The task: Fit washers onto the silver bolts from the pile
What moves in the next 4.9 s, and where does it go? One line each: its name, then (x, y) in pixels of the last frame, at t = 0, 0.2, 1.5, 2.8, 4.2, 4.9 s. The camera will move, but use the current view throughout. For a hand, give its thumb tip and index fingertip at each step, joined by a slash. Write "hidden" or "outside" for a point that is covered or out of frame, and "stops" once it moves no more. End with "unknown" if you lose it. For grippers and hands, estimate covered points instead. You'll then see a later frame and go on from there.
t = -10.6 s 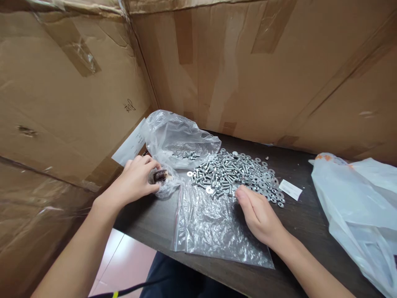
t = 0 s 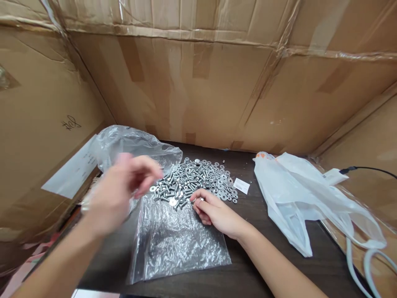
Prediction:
right hand: (192, 202)/(193, 201) (200, 203)/(197, 200) (201, 192)/(201, 207) (199, 190)/(206, 207) (199, 192)/(201, 203) (200, 188)/(206, 212)

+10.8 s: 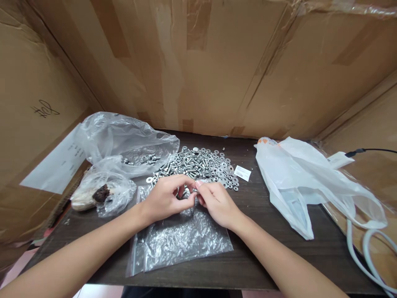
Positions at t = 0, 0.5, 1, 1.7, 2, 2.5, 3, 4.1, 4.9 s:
right hand: (197, 181)/(203, 203) (197, 180)/(201, 202) (196, 181)/(199, 198) (195, 186)/(197, 194) (197, 181)/(201, 201) (195, 188)/(198, 192) (195, 184)/(200, 200) (197, 180)/(202, 202) (194, 189)/(196, 193)

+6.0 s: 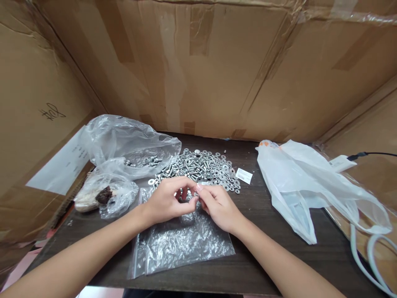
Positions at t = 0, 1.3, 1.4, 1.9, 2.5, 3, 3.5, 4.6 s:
right hand: (196, 185)/(204, 205) (197, 187)/(198, 199) (195, 189)/(198, 196) (198, 183)/(204, 200) (196, 188)/(199, 202) (196, 187)/(199, 200) (197, 190)/(197, 188) (196, 191)/(198, 197)

